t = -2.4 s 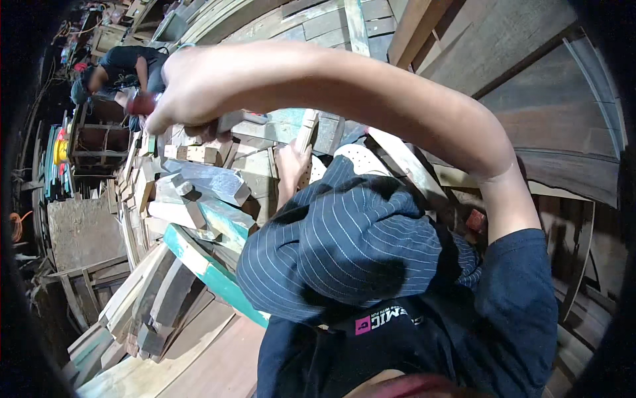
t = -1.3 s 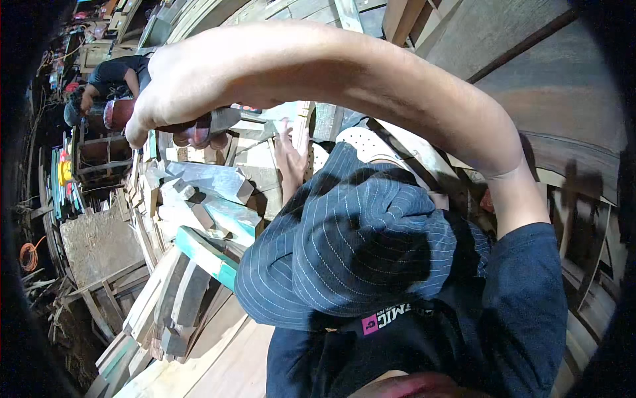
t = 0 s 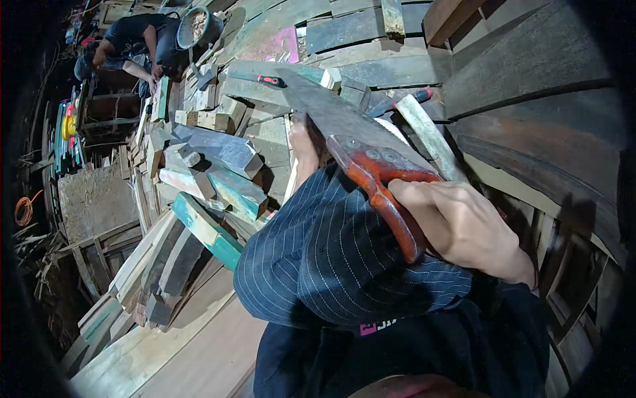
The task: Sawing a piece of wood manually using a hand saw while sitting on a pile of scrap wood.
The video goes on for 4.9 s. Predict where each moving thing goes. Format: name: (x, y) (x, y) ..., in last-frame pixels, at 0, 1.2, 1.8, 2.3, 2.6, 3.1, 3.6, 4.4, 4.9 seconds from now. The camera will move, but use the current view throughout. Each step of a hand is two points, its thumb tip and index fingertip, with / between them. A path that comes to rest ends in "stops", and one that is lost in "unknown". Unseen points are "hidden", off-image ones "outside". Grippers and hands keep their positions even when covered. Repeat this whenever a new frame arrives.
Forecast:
hand saw with red-brown handle: (343, 124) (325, 106) (314, 108) (327, 106) (324, 111) (326, 102) (359, 105) (376, 106) (367, 91)
long cream-white wooden plank: hidden hidden hidden hidden hidden (297, 176) (308, 158) (312, 162) (318, 148)
right hand: (412, 213)/(405, 188) (360, 163)/(356, 141) (353, 172)/(350, 149) (359, 169)/(358, 149) (365, 177)/(362, 156) (385, 156)/(381, 136) (433, 160)/(446, 156) (452, 156)/(458, 159) (428, 151)/(435, 140)

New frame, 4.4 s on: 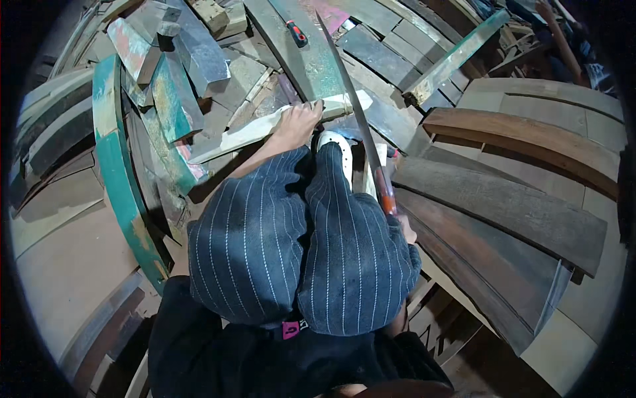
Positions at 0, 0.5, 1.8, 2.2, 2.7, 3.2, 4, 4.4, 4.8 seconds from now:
hand saw with red-brown handle: (364, 129) (378, 117) (377, 120) (371, 88) (376, 129) (381, 110) (381, 145) (364, 105) (371, 102)
long cream-white wooden plank: (270, 124) (286, 118) (272, 114) (274, 114) (269, 110) (281, 120) (270, 129) stops
left hand: (309, 116)/(316, 95) (323, 113)/(333, 97) (312, 100)/(321, 85) (314, 98)/(323, 85) (310, 93)/(319, 80) (325, 105)/(331, 93) (314, 118)/(322, 101) (310, 116)/(318, 99) (316, 116)/(324, 100)
right hand: (390, 210)/(392, 215) (383, 195)/(393, 192) (398, 209)/(406, 215) (388, 144)/(392, 144) (395, 219)/(404, 222) (395, 181)/(403, 182) (403, 239)/(410, 237) (377, 169)/(385, 167) (388, 165)/(393, 167)

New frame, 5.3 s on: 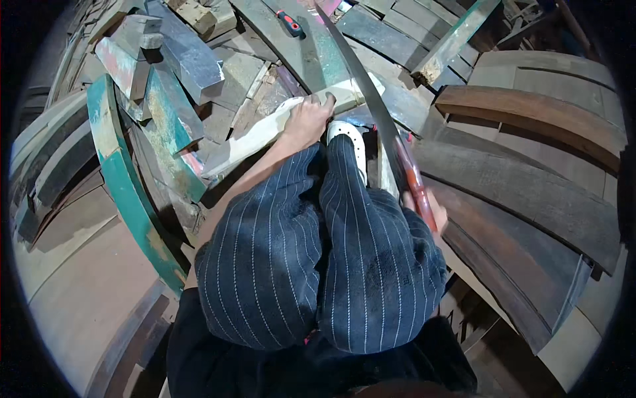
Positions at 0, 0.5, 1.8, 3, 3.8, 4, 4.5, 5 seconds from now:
hand saw with red-brown handle: (380, 114) (394, 141) (409, 147) (384, 106) (418, 142) (405, 143) (403, 141) (393, 97)
long cream-white wooden plank: (275, 125) (280, 122) (283, 122) (280, 124) (300, 121) (276, 124) (277, 124) (286, 122)
left hand: (318, 111)/(326, 93) (324, 111)/(330, 94) (329, 108)/(334, 93) (322, 111)/(331, 91) (345, 114)/(352, 94) (324, 111)/(330, 90) (323, 111)/(330, 89) (334, 107)/(342, 87)
right hand: (405, 193)/(410, 187) (419, 230)/(425, 230) (438, 253)/(446, 247) (406, 180)/(414, 175) (441, 240)/(446, 236) (444, 246)/(449, 240) (435, 242)/(441, 236) (407, 168)/(413, 168)

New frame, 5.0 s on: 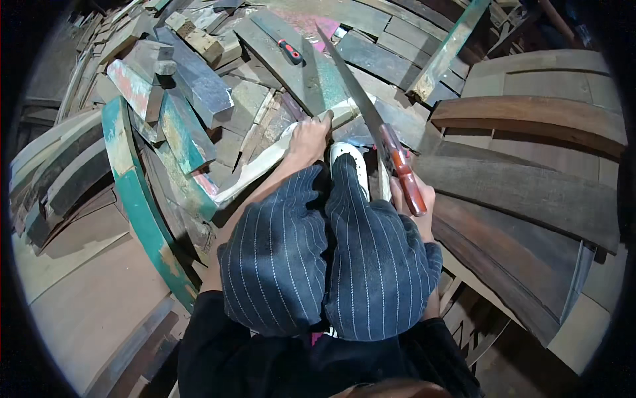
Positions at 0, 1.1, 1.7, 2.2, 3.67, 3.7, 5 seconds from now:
hand saw with red-brown handle: (370, 115) (375, 149) (377, 146) (377, 153) (365, 125) (388, 125) (383, 154)
long cream-white wooden plank: (278, 149) (273, 150) (272, 154) (274, 150) (274, 151) (291, 140) (275, 150)
left hand: (321, 131)/(326, 112) (312, 134)/(317, 117) (313, 131)/(320, 114) (324, 141)/(327, 103) (339, 135)/(350, 105) (344, 133)/(355, 103) (322, 137)/(330, 109)
right hand: (390, 178)/(395, 177) (406, 240)/(409, 233) (407, 233)/(413, 232) (408, 254)/(417, 251) (398, 206)/(405, 202) (401, 212)/(408, 208) (419, 233)/(425, 225)

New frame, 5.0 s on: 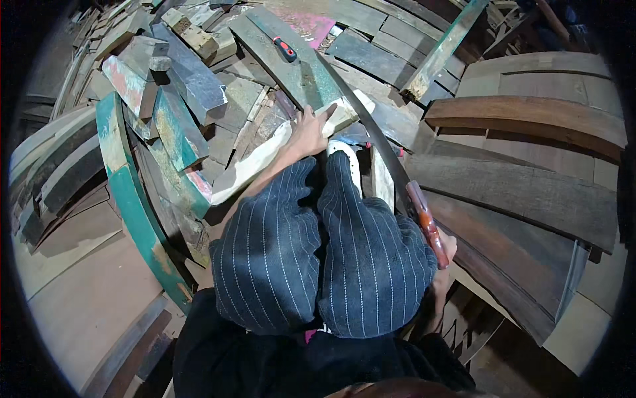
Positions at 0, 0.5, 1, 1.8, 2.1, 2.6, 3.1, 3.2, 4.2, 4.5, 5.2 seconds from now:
hand saw with red-brown handle: (385, 151) (376, 137) (385, 164) (384, 163) (375, 123) (366, 138) (365, 135) (367, 139) (357, 113) (404, 139) (369, 139)
long cream-white wooden plank: (276, 145) (277, 147) (275, 144) (276, 141) (289, 143) (272, 143) (271, 148) (275, 144) (278, 143) (310, 128) (275, 143)
left hand: (323, 133)/(333, 105) (324, 138)/(337, 106) (325, 135)/(334, 106) (319, 136)/(333, 105) (332, 136)/(347, 107) (316, 137)/(331, 107) (323, 137)/(334, 106) (321, 136)/(337, 106) (326, 139)/(339, 107) (360, 130)/(378, 102) (324, 137)/(334, 107)
right hand: (419, 232)/(425, 224) (405, 210)/(410, 206) (418, 254)/(420, 245) (401, 234)/(408, 228) (391, 185)/(397, 178) (395, 221)/(398, 216) (392, 231)/(395, 231) (391, 228)/(394, 226) (385, 180)/(386, 179) (404, 243)/(408, 236) (391, 236)/(394, 229)

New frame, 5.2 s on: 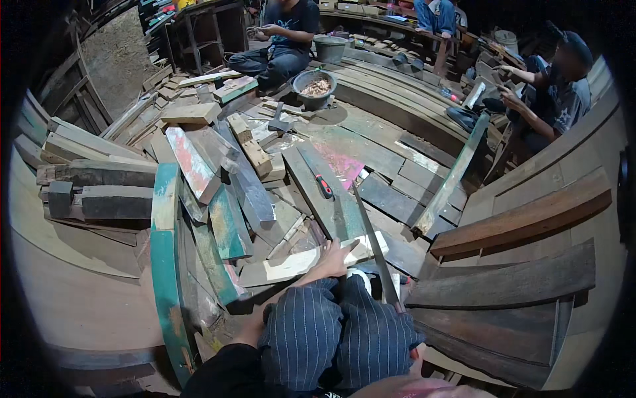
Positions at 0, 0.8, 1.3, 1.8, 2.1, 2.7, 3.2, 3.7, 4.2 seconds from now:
hand saw with red-brown handle: (383, 267) (386, 281) (379, 258) (379, 255) (379, 266) (380, 238) (384, 223) (372, 234) (373, 241)
long cream-white wooden plank: (305, 262) (306, 265) (306, 262) (306, 263) (303, 262) (303, 262) (298, 261) (291, 262) (292, 255)
left hand: (345, 264)/(357, 240) (353, 266)/(358, 242) (343, 262)/(356, 240) (343, 264)/(358, 240) (341, 263)/(352, 240) (346, 259)/(359, 237) (345, 254)/(345, 245) (340, 250)/(340, 237) (341, 242)/(333, 237)
right hand: (395, 345)/(398, 340) (405, 360)/(412, 348) (391, 312)/(394, 309) (390, 306)/(392, 301) (398, 346)/(399, 337) (394, 277)/(398, 276) (394, 270)/(399, 270) (384, 280)/(390, 280) (387, 291)/(394, 294)

